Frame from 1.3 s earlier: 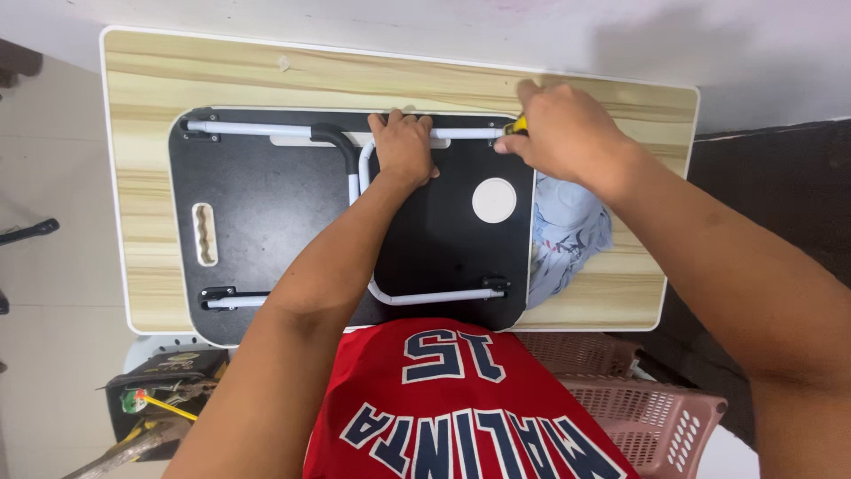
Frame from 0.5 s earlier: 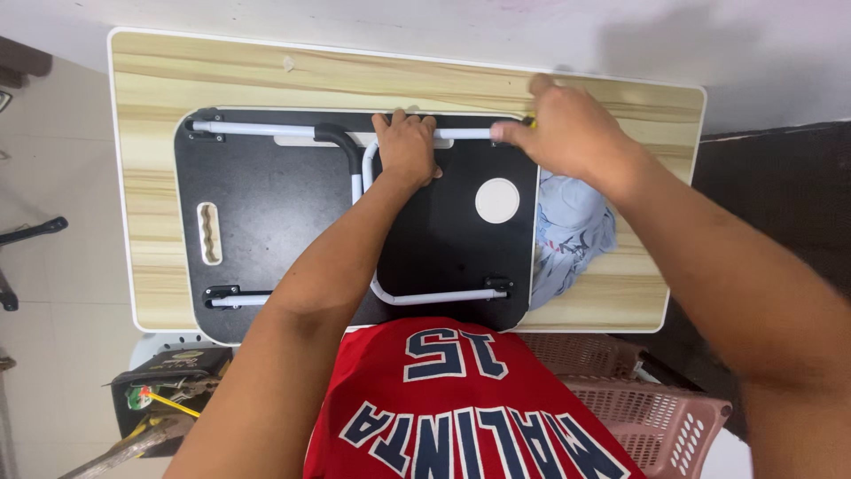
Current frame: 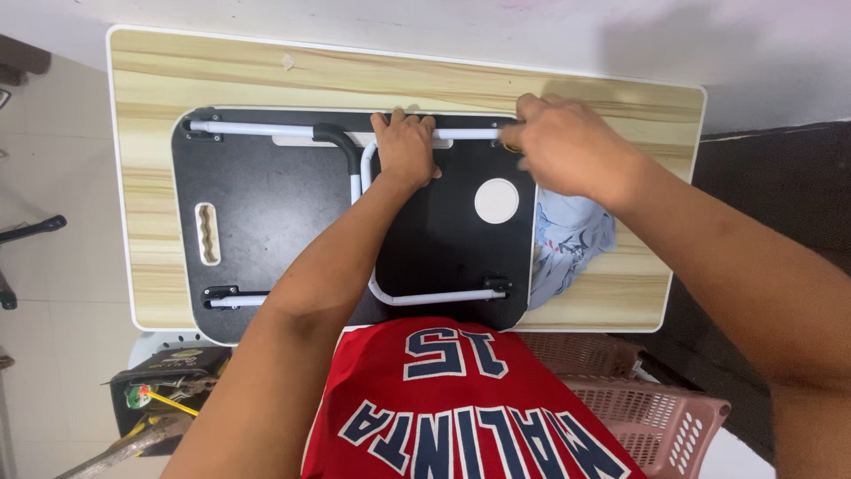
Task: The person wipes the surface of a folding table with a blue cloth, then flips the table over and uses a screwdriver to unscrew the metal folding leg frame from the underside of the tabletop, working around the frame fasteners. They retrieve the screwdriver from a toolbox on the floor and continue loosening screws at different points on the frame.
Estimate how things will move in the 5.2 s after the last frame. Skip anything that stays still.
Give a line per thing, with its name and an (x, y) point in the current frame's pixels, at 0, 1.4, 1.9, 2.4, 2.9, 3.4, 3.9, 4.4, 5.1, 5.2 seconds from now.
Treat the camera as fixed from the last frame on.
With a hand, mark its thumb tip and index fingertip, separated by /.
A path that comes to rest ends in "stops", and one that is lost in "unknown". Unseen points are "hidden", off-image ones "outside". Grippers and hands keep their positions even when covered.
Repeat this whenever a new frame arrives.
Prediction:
large yellow and black screwdriver: (511, 145) (519, 138) (321, 264) (175, 412) (152, 414) (184, 405) (171, 404) (217, 339) (507, 232) (509, 232)
smaller yellow and black screwdriver: hidden (137, 436) (137, 436) (137, 436) hidden hidden hidden (113, 412) (389, 240) (401, 234)
left hand: (437, 174)/(424, 135) (428, 187)/(422, 128) (276, 416)/(262, 398) outside/(180, 478) (180, 416)/(173, 410) (187, 440)/(184, 417) (135, 449)/(125, 431) (59, 475)/(53, 467) (374, 258)/(367, 253) (390, 251)/(382, 247)
right hand: (515, 163)/(504, 134) (538, 159)/(543, 138) (340, 282)/(335, 243) (184, 429)/(185, 387) (158, 430)/(162, 395) (189, 418)/(195, 389) (176, 418)/(183, 386) (226, 359)/(233, 319) (505, 251)/(524, 226) (509, 249)/(528, 225)

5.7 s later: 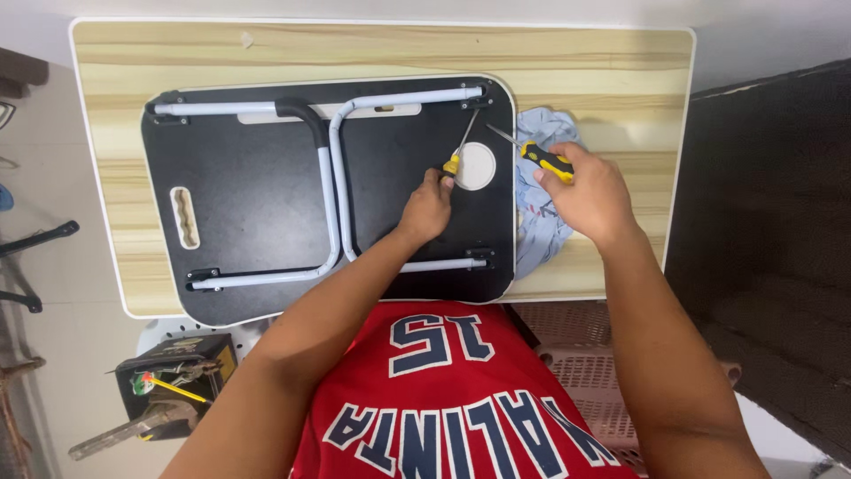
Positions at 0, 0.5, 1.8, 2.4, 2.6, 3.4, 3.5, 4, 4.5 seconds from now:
large yellow and black screwdriver: (536, 154) (529, 151) hidden hidden (456, 77) (434, 56) (431, 53) (436, 81) (441, 42)
left hand: (449, 176)/(441, 177) (455, 170)/(445, 168) (453, 159)/(448, 166) stops
right hand: (538, 173)/(553, 151) (529, 171)/(545, 144) (458, 59)/(461, 47) (460, 69)/(466, 56) (471, 49)/(479, 62) (446, 90)/(442, 61) (419, 81)/(448, 47) (433, 99)/(435, 60) (429, 57)/(449, 41)

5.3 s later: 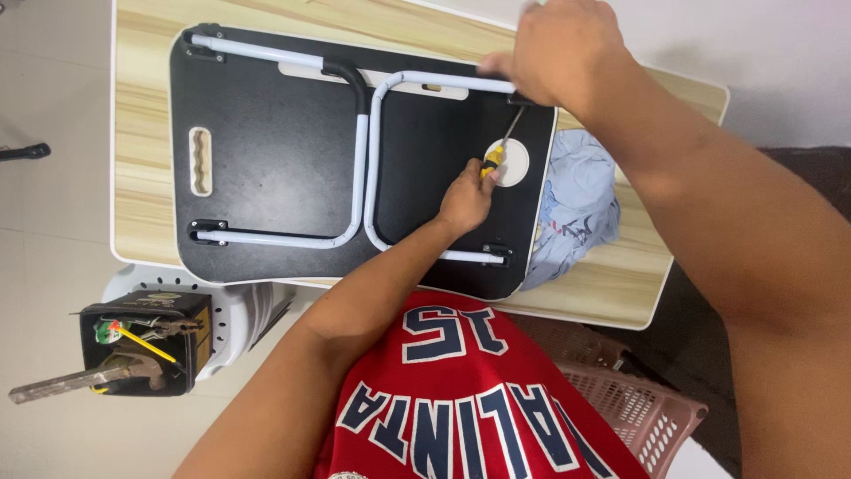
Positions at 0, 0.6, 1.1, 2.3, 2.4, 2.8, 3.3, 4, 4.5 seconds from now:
right hand: (500, 79)/(536, 56) (524, 81)/(548, 71) (503, 66)/(545, 50) (507, 88)/(535, 73) (515, 96)/(511, 76) (502, 85)/(537, 72) (492, 78)/(529, 69) (518, 96)/(486, 82) (526, 92)/(513, 79)

